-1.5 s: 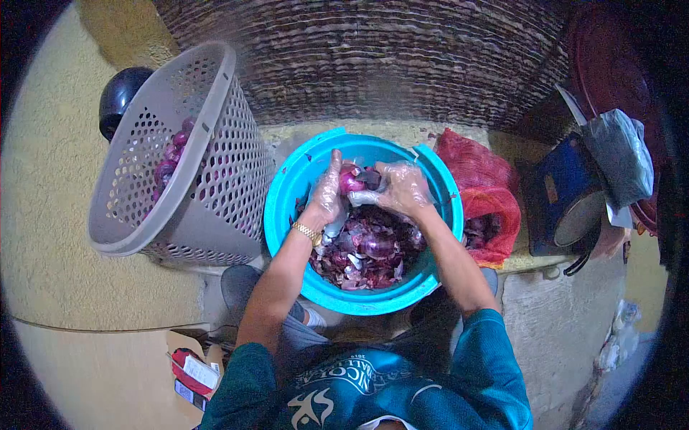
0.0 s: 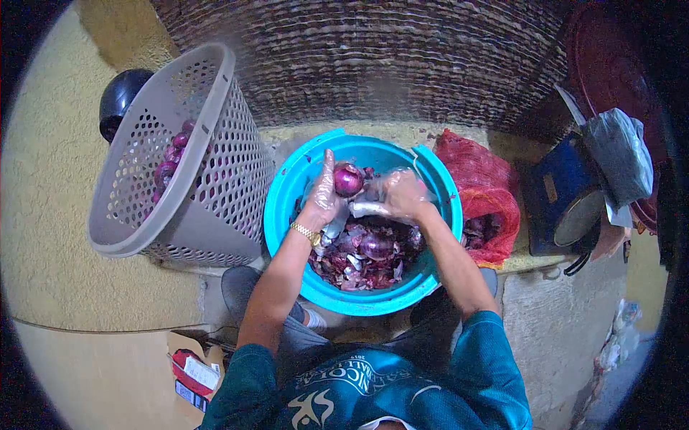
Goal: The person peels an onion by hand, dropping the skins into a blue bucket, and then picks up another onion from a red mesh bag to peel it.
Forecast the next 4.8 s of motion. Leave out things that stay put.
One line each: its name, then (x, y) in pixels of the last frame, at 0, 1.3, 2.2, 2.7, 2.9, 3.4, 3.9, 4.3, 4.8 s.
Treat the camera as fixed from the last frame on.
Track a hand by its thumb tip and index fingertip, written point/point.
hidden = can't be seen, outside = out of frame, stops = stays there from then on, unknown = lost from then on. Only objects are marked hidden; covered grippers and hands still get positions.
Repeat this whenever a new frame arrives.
small knife with pink handle: (388, 193) (385, 184) (387, 180) (388, 187) (387, 192) (386, 178) (387, 183) (386, 177) (387, 177)
left hand: (326, 151)/(352, 162) (324, 151)/(347, 162) (339, 155)/(356, 167) (333, 154)/(356, 167) (326, 152)/(347, 164) (339, 155)/(354, 166) stops
right hand: (360, 213)/(375, 197) (363, 189)/(376, 184) (362, 196)/(384, 177) (358, 197)/(373, 186) (355, 213)/(373, 200) (357, 192)/(386, 181) (358, 191)/(379, 187) (358, 191)/(388, 180) (361, 188)/(388, 180)

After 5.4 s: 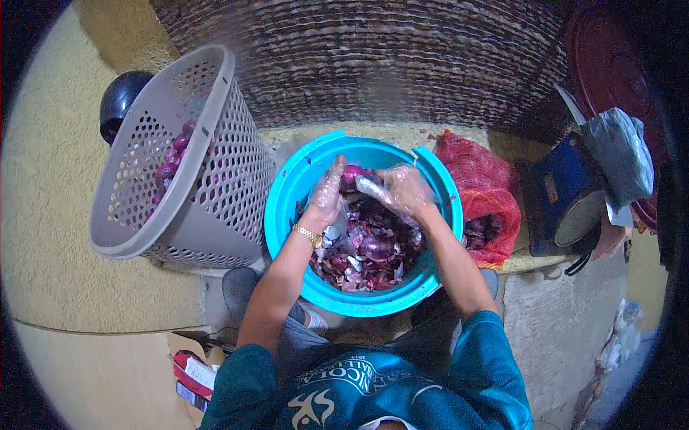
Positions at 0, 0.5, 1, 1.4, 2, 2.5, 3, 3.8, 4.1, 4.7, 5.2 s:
left hand: (337, 156)/(358, 168) (333, 155)/(352, 164) (342, 159)/(356, 163) (340, 160)/(352, 162) (333, 156)/(356, 162) (336, 157)/(348, 158) (341, 158)/(348, 155) (345, 160)/(347, 154) (346, 161)/(348, 155) (343, 160)/(353, 160) (345, 159)/(354, 163)
right hand: (361, 184)/(379, 186) (359, 208)/(376, 199) (358, 193)/(384, 178) (360, 194)/(386, 177) (359, 197)/(388, 185) (357, 195)/(387, 182) (356, 194)/(386, 181) (359, 186)/(384, 183) (359, 187)/(379, 188) (360, 195)/(389, 182) (360, 196)/(385, 183)

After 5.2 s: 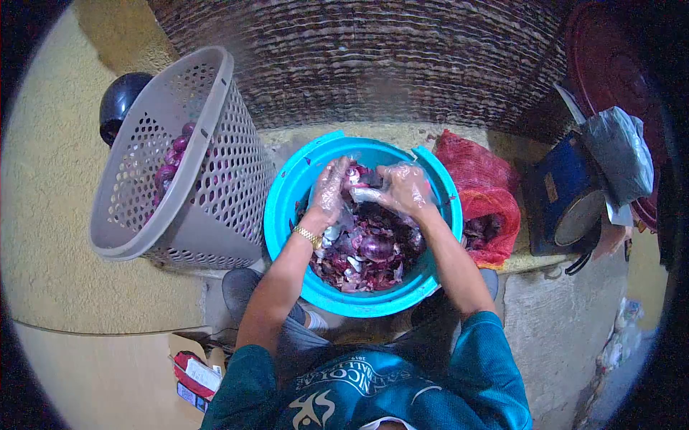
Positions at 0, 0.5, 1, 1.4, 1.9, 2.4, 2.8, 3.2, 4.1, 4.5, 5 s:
left hand: (344, 159)/(353, 163) (340, 157)/(351, 161) (338, 158)/(352, 165) (342, 159)/(349, 160) (342, 158)/(345, 161) (332, 153)/(353, 165) (338, 156)/(361, 169) (334, 154)/(362, 170) (320, 154)/(345, 164) (328, 154)/(351, 166) (330, 154)/(358, 168)

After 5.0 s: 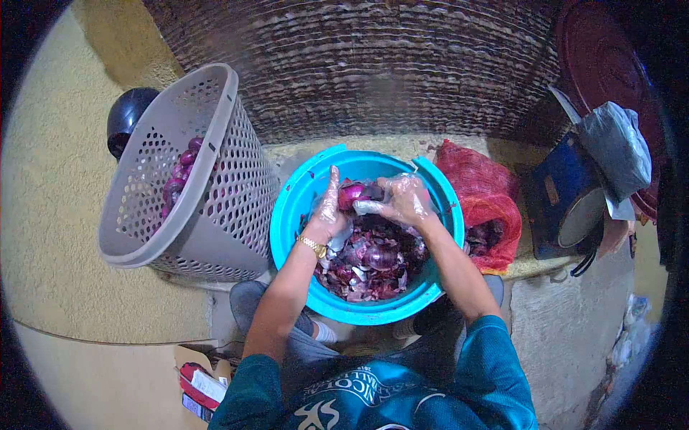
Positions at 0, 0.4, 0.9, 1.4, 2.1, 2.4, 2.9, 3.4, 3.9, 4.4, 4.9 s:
left hand: (332, 167)/(360, 179) (325, 168)/(347, 177) (319, 167)/(343, 177) (337, 169)/(359, 178) (327, 169)/(346, 179) (331, 171)/(348, 176) (347, 179)/(354, 180) stops
right hand: (360, 207)/(384, 194) (360, 214)/(379, 202) (364, 237)/(385, 214) (361, 210)/(383, 187) (362, 217)/(369, 208) (365, 216)/(379, 201) (365, 211)/(385, 189) (365, 209)/(383, 190) (364, 208)/(386, 191) (362, 204)/(384, 194) (364, 208)/(387, 190)

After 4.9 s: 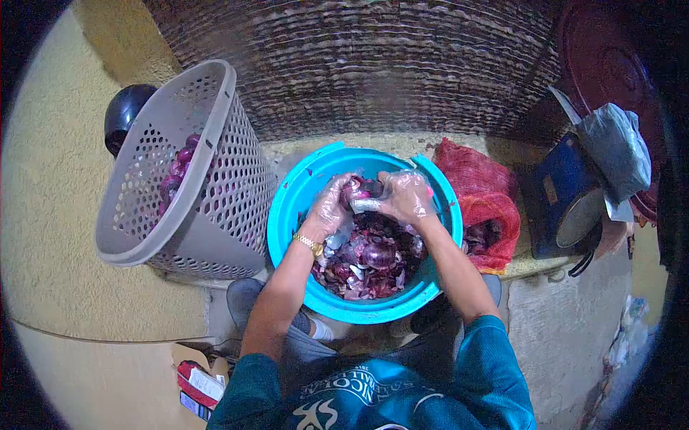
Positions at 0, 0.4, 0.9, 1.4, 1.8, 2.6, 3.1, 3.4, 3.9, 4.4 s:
red onion: (355, 192) (355, 192) (354, 191) (358, 198) (359, 197) (357, 197) (351, 196) (346, 193) (342, 190) (339, 190)
left hand: (348, 176)/(353, 177) (347, 175)/(354, 176) (343, 173)/(352, 177) (349, 176)/(359, 183) (349, 176)/(357, 182) (353, 176)/(341, 179) (343, 170)/(352, 178) (335, 168)/(350, 180) (322, 167)/(339, 175) (318, 169)/(338, 174)
right hand: (363, 206)/(386, 188) (361, 202)/(385, 191) (364, 207)/(382, 193) (368, 209)/(383, 190) (366, 210)/(381, 190) (360, 205)/(370, 190) (360, 221)/(382, 209) (360, 232)/(387, 217) (361, 217)/(380, 198) (362, 216)/(359, 203)

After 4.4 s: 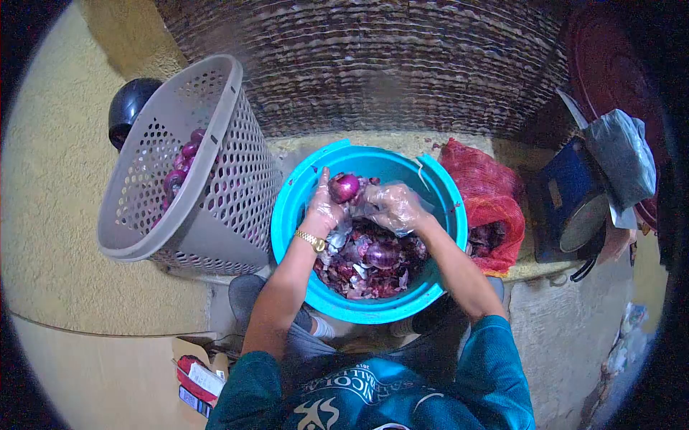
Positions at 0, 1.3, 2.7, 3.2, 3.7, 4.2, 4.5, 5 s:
red onion: (344, 188) (355, 188) (356, 190) (347, 186) (361, 194) stops
left hand: (323, 166)/(344, 172) (342, 167)/(353, 172) (342, 166)/(356, 172) (328, 165)/(347, 171) (349, 171)/(364, 181) stops
right hand: (367, 215)/(364, 202) (359, 203)/(388, 188) (361, 202)/(377, 200) (371, 218)/(384, 207) (367, 210)/(385, 185) (365, 212)/(374, 183) (367, 207)/(383, 195) (366, 212)/(386, 202)

